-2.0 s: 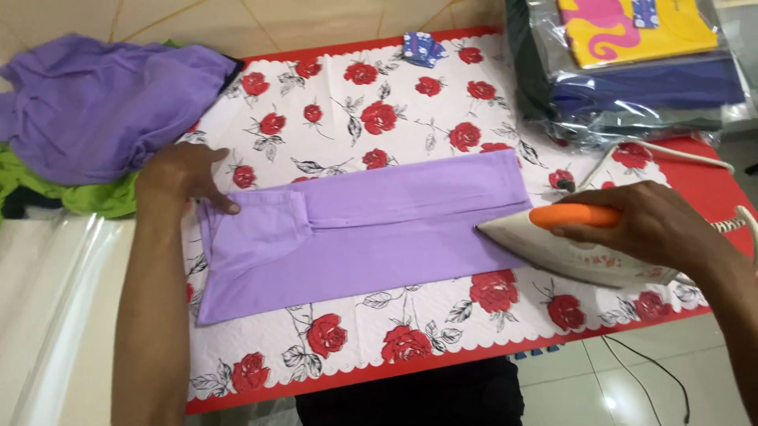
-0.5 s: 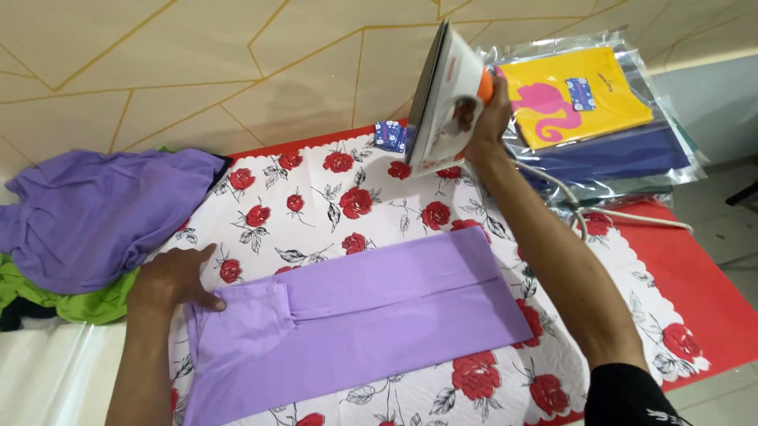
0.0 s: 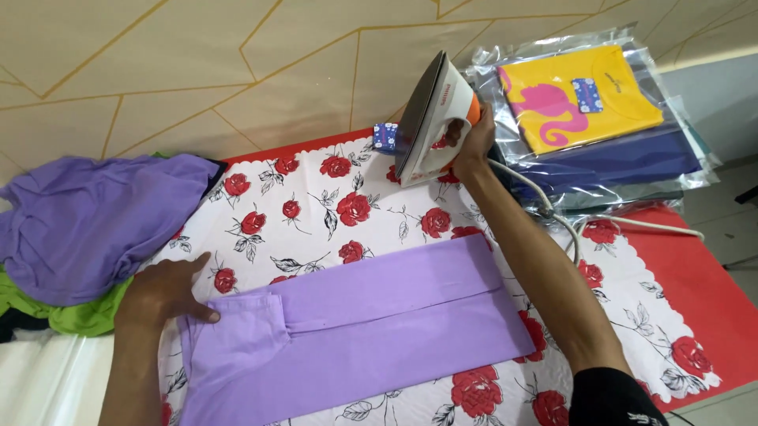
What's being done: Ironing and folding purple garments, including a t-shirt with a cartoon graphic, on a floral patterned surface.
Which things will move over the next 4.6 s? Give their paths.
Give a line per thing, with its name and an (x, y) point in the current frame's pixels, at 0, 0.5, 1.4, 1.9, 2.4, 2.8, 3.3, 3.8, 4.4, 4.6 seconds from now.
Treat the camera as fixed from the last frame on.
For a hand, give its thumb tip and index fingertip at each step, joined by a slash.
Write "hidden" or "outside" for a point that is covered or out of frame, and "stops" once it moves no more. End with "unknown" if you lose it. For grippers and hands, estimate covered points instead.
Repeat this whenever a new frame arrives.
purple cartoon t-shirt: (353, 325) (351, 332) (347, 330) (328, 344) (351, 342) (338, 345) (346, 333) (345, 323) (352, 323) (360, 321)
left hand: (215, 325)/(209, 253) (216, 325)/(207, 254) (200, 319)/(206, 303) (185, 415)/(192, 404) outside/(207, 410) (224, 344)/(229, 320) (389, 267)/(394, 243) (470, 257)/(466, 246) (475, 252)/(473, 245) (484, 249)/(482, 242)
right hand: (479, 108)/(462, 122) (486, 107)/(487, 94) (266, 318)/(260, 303) (255, 410)/(246, 407) (289, 413)/(263, 389) (485, 353)/(484, 319) (515, 350)/(507, 319) (566, 287)/(577, 260) (571, 250)/(592, 241) (564, 253)/(579, 255)

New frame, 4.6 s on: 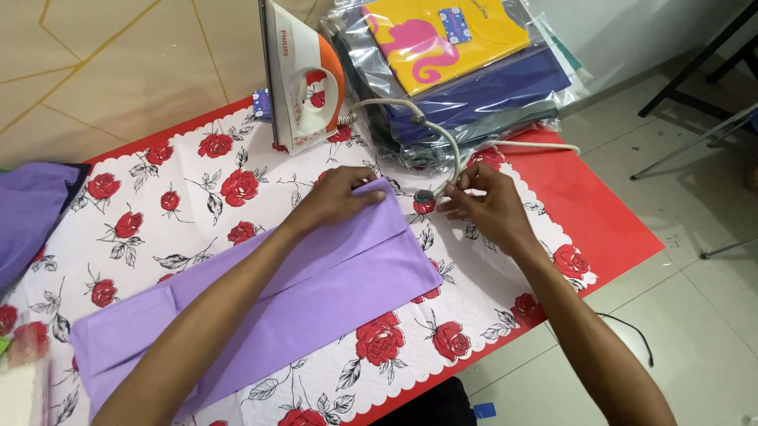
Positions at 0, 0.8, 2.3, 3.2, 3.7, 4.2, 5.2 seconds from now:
purple cartoon t-shirt: (263, 298) (305, 280) (342, 287) (353, 270) (341, 278) (332, 291) (319, 302)
left hand: (380, 200)/(379, 194) (388, 198)/(391, 178) (320, 271)/(330, 251) (491, 322)/(508, 276) (306, 314)/(302, 265) (213, 346)/(212, 302) (182, 381)/(181, 349)
right hand: (446, 188)/(460, 187) (458, 253)/(467, 219) (469, 196)/(467, 182) (438, 188)/(436, 181) (456, 248)/(465, 202) (355, 311)/(348, 284) (276, 302)/(244, 255)

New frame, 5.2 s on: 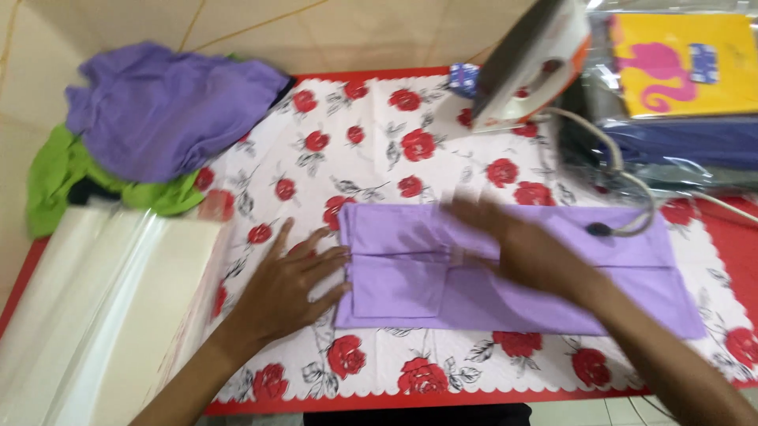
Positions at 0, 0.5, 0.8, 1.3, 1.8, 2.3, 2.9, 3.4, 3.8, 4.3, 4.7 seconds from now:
white and orange corded iron: (533, 65) (522, 76) (505, 72) (434, 277) (428, 287) (424, 295) (410, 307) (441, 288) (427, 282) (427, 227) (421, 212)
left hand: (350, 288)/(352, 262) (330, 245)/(323, 244) (325, 243)/(319, 246) (330, 245)/(322, 241) (351, 263)/(325, 236) (352, 264)/(327, 235) (351, 264)/(327, 234) (348, 261)/(328, 235) (337, 254)/(329, 232) (325, 252)/(327, 229) (330, 257)/(332, 241)
right hand: (457, 256)/(444, 203) (545, 64)/(553, 47) (525, 61)/(563, 50) (426, 274)/(402, 249) (423, 285)/(398, 258) (415, 300)/(387, 274) (396, 316)/(376, 289) (433, 288)/(412, 257) (423, 288)/(398, 259) (415, 228)/(394, 204) (401, 218)/(385, 193)

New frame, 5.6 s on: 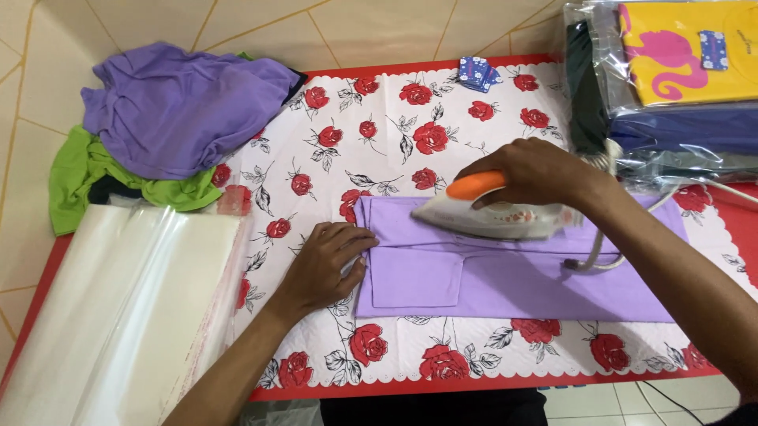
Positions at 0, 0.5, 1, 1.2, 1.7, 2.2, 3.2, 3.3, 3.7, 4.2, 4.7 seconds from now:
white and orange corded iron: (497, 207) (557, 224) (579, 224) (587, 225) (580, 213) (677, 6) (549, 49) (550, 52) (544, 55) stops
left hand: (361, 260)/(376, 246) (364, 260)/(378, 241) (365, 261)/(380, 241) (364, 261)/(381, 241) (367, 261)/(382, 240) (364, 261)/(379, 241) (368, 261)/(381, 239) (366, 258)/(374, 233) (363, 249)/(359, 222) (378, 239)/(344, 219) (374, 207)/(364, 202)
right hand: (476, 206)/(459, 180) (546, 219)/(525, 190) (570, 218)/(552, 185) (574, 222)/(551, 189) (566, 210)/(546, 180) outside (562, 46)/(567, 44) (556, 55)/(558, 61) (592, 159)/(593, 145) (600, 203)/(598, 198) (607, 218)/(608, 204)

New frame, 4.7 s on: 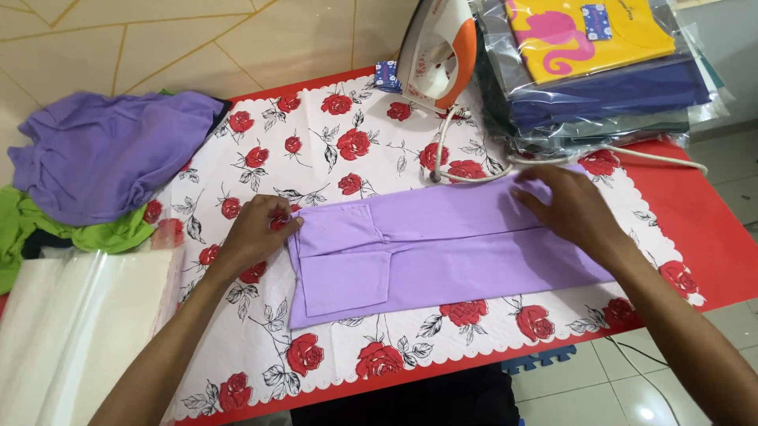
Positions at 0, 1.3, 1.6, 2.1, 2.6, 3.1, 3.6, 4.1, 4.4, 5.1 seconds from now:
purple cartoon t-shirt: (448, 246) (348, 271) (332, 272) (310, 282) (400, 263) (424, 255) (425, 260) (401, 298) (400, 295) (396, 288)
left hand: (299, 219)/(290, 216) (211, 247)/(209, 243) (187, 255)/(184, 249) (176, 229)/(190, 226) (359, 186)/(368, 181) (451, 185)/(460, 175) (370, 237)/(370, 219) (336, 313)/(324, 305) (347, 229)/(352, 208) (335, 220)/(333, 206)
right hand: (515, 195)/(516, 182) (263, 332)/(247, 339) (206, 375)/(174, 365) (193, 392)/(198, 358) (422, 290)/(430, 284) (502, 271)/(509, 254) (503, 271)/(507, 265) (437, 223)/(442, 213) (441, 221)/(423, 207) (423, 206)/(419, 188)

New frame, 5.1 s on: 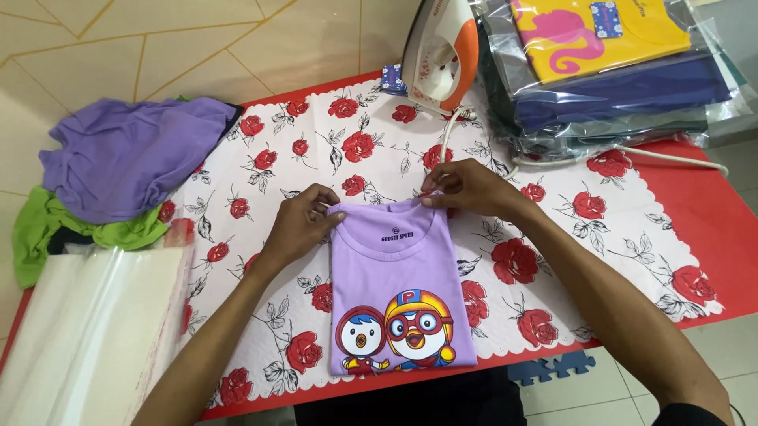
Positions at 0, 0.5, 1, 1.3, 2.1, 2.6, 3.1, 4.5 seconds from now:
purple cartoon t-shirt: (398, 288) (400, 285) (387, 284) (382, 284) (337, 242) (341, 238) (339, 241) (352, 239)
left hand: (339, 220)/(337, 205) (349, 218)/(347, 206) (327, 211)/(334, 200) (399, 232)/(407, 200) (362, 208)/(366, 175) (337, 183)/(339, 156) (328, 173)/(326, 159) (323, 171)/(324, 165)
right hand: (426, 205)/(422, 187) (423, 203)/(416, 184) (418, 226)/(417, 212) (414, 235)/(417, 223) (379, 257)/(368, 218) (377, 296)/(349, 249) (377, 284)/(358, 240) (424, 189)/(432, 179)

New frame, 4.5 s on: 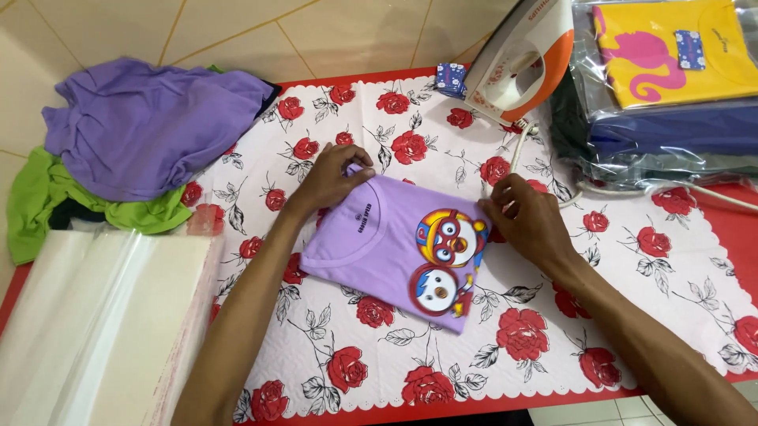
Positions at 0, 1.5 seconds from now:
purple cartoon t-shirt: (397, 248) (382, 233)
left hand: (371, 172)/(372, 165) (363, 165)/(355, 139)
right hand: (485, 205)/(494, 196) (438, 318)/(404, 272)

